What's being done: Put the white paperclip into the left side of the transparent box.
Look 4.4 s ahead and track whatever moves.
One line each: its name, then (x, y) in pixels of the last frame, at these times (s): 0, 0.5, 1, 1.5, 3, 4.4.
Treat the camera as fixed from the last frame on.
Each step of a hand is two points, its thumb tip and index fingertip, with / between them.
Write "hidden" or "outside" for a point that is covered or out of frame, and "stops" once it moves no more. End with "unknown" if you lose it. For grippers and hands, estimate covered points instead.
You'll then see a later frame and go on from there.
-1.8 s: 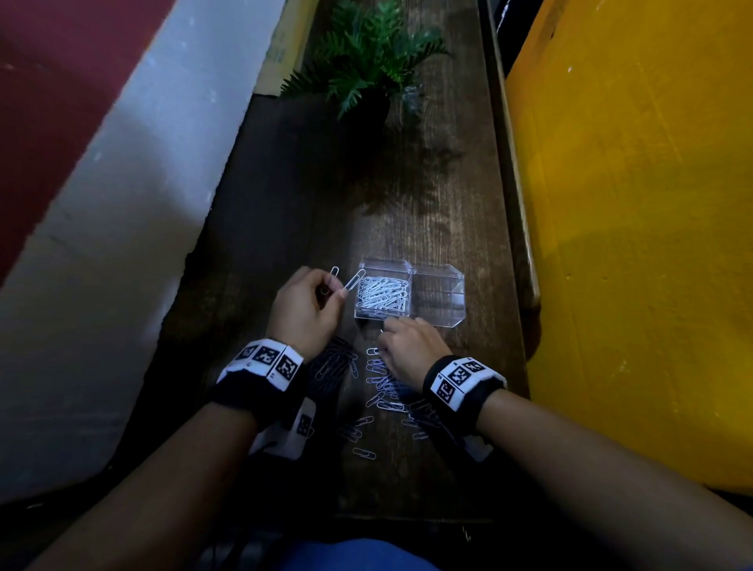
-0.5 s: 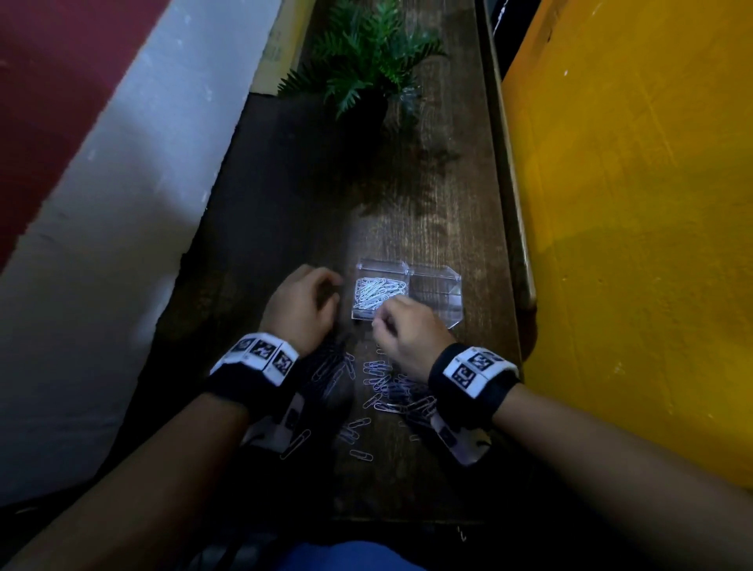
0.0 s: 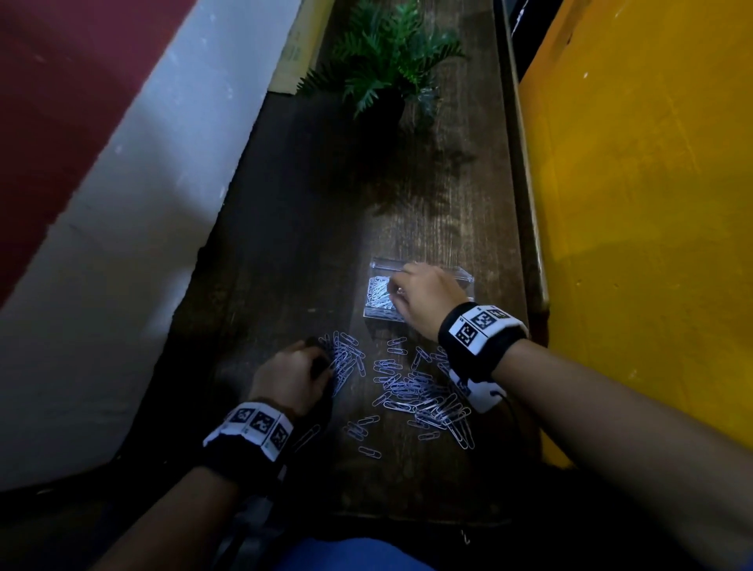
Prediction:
white paperclip: hidden (327, 355) (291, 411) (292, 429) hidden hidden
white paperclip: (466, 433) (466, 433) (466, 433) (453, 441) (437, 378) hidden
left hand: (333, 365)/(330, 358) (313, 370)/(316, 368) (274, 446)/(297, 432) (296, 457)/(296, 451) (386, 285)/(396, 281) (384, 401)/(390, 397)
right hand: (392, 290)/(393, 287) (445, 365)/(446, 366) (454, 444)/(466, 435) (462, 451)/(466, 453) (453, 391)/(453, 394) (433, 398)/(432, 399)

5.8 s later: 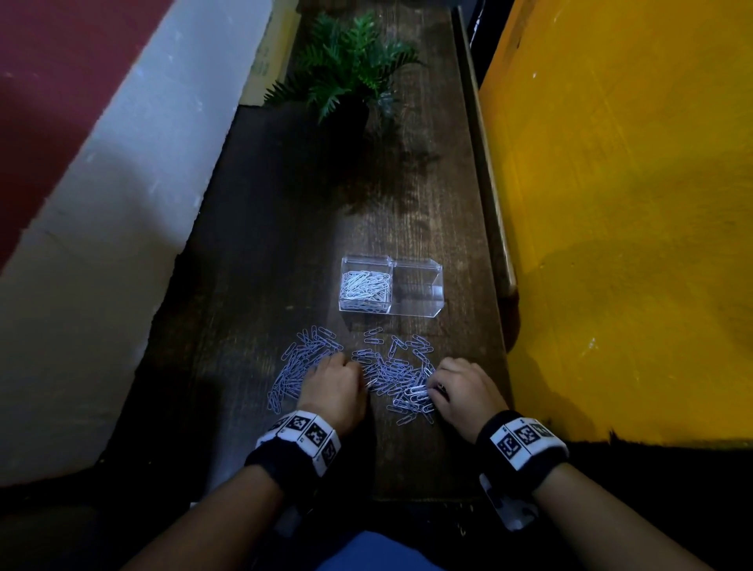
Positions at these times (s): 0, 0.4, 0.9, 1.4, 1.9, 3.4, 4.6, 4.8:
small bunch of white paperclips: (418, 391) (414, 389) (455, 371) (452, 383) (449, 384) (402, 281) hidden hidden
white paperclip: hidden hidden (437, 404) (434, 406) (436, 395) (393, 296) hidden hidden
left hand: (369, 383)/(361, 371) (390, 385)/(399, 382) (424, 389)/(417, 380) (401, 382)/(394, 381) (381, 378)/(381, 383) (367, 288)/(369, 285) (376, 442)/(392, 410) (379, 413)/(391, 377)
right hand: (424, 386)/(423, 385) (419, 384)/(416, 382) (458, 379)/(458, 378) (447, 404)/(440, 388) (443, 404)/(447, 408) (403, 302)/(406, 305) (410, 412)/(411, 405) (411, 410)/(413, 407)

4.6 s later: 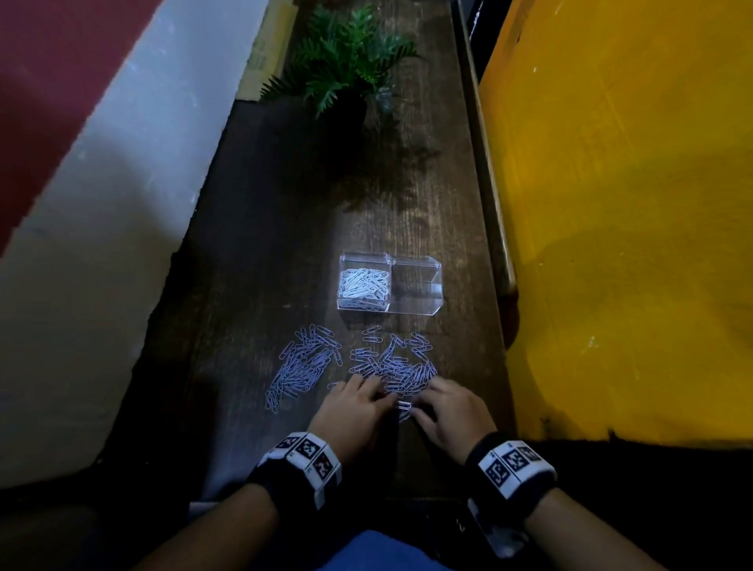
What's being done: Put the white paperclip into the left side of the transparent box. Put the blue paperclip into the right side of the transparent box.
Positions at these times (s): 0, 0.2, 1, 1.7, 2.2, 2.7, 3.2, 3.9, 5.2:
left hand: (375, 442)/(391, 410) (378, 413)/(390, 376) (294, 403)/(284, 366) (352, 382)/(329, 342) (342, 364)/(350, 355) (349, 364)/(356, 348) (404, 284)/(408, 280) (361, 323)/(355, 304) (354, 374)/(358, 366)
right hand: (409, 412)/(410, 405) (410, 409)/(412, 407) (372, 275)/(377, 279) (390, 390)/(396, 346) (383, 368)/(387, 368) (416, 285)/(418, 290) (437, 297)/(438, 289) (435, 372)/(437, 348) (387, 360)/(387, 360)

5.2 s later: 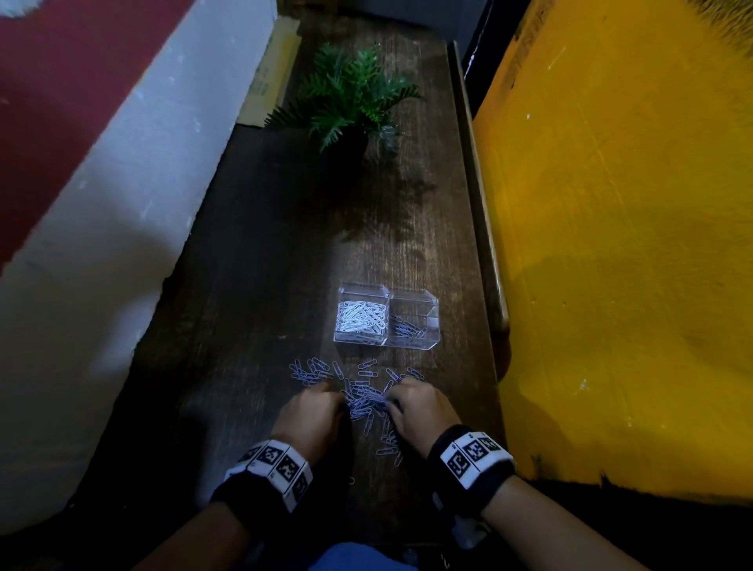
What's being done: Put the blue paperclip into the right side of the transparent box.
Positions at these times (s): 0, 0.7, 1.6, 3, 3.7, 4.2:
left hand: (349, 410)/(352, 401) (366, 376)/(373, 372) (420, 320)/(421, 313) (358, 413)/(352, 398) (361, 404)/(356, 383) (404, 341)/(401, 336)
right hand: (383, 396)/(383, 396) (423, 314)/(423, 321) (440, 385)/(441, 380) (384, 407)/(379, 394) (388, 395)/(387, 392) (410, 403)/(407, 402)

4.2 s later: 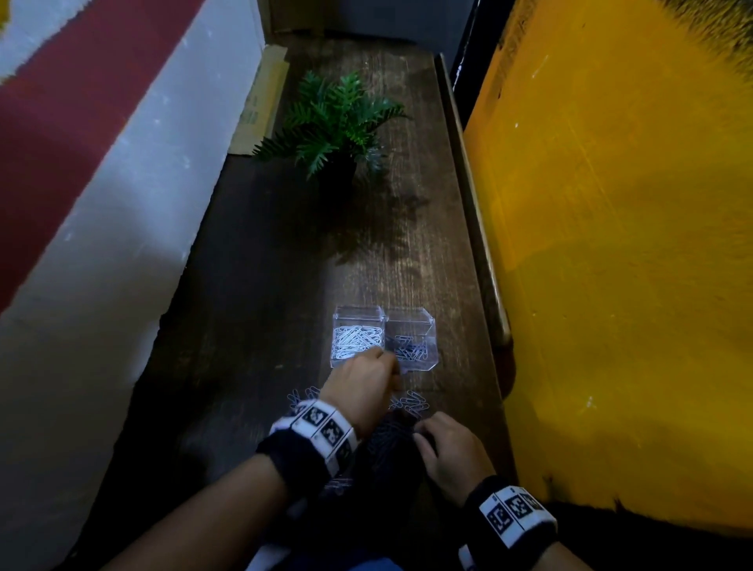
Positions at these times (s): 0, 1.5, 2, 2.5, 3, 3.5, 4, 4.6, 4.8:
left hand: (401, 370)/(398, 365) (325, 435)/(311, 389) (356, 428)/(346, 388) (352, 412)/(349, 406) (359, 407)/(347, 399) (348, 406)/(345, 392) (349, 405)/(340, 389) (345, 399)/(348, 392) (360, 391)/(365, 383)
right hand: (413, 433)/(410, 431) (409, 386)/(407, 378) (381, 420)/(383, 394) (374, 414)/(380, 417) (380, 408)/(387, 413) (403, 373)/(403, 377) (411, 334)/(411, 335) (389, 447)/(396, 438) (389, 443)/(396, 439)

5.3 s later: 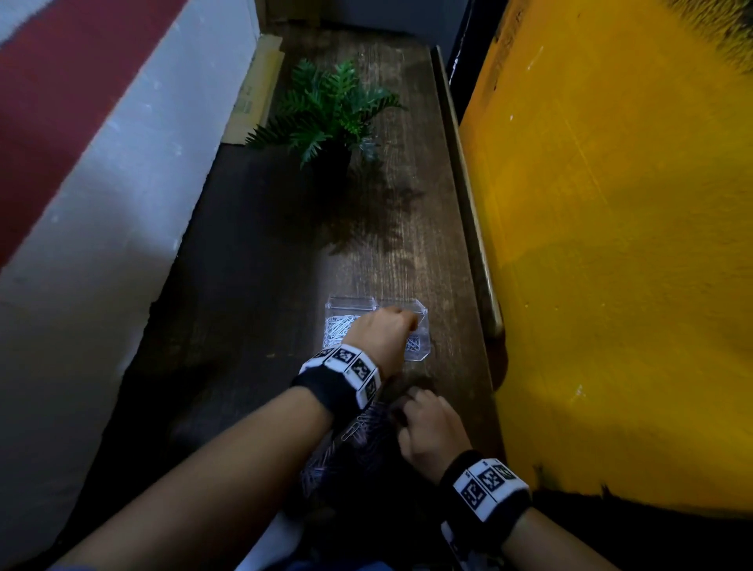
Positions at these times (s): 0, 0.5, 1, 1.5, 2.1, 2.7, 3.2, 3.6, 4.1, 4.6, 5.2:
left hand: (400, 331)/(412, 325) (372, 337)/(377, 338) (311, 458)/(294, 416) (331, 445)/(328, 422) (319, 446)/(322, 424) (321, 439)/(327, 429) (383, 374)/(383, 376) (393, 326)/(401, 324) (370, 342)/(381, 335) (304, 476)/(303, 425) (311, 418)/(315, 386)
right hand: (400, 443)/(394, 426) (411, 363)/(410, 367) (409, 329)/(404, 325) (373, 419)/(376, 393) (379, 417)/(382, 416) (385, 410)/(387, 413) (399, 421)/(398, 418) (409, 420)/(408, 421) (409, 346)/(408, 347) (398, 326)/(398, 328) (368, 413)/(361, 382)

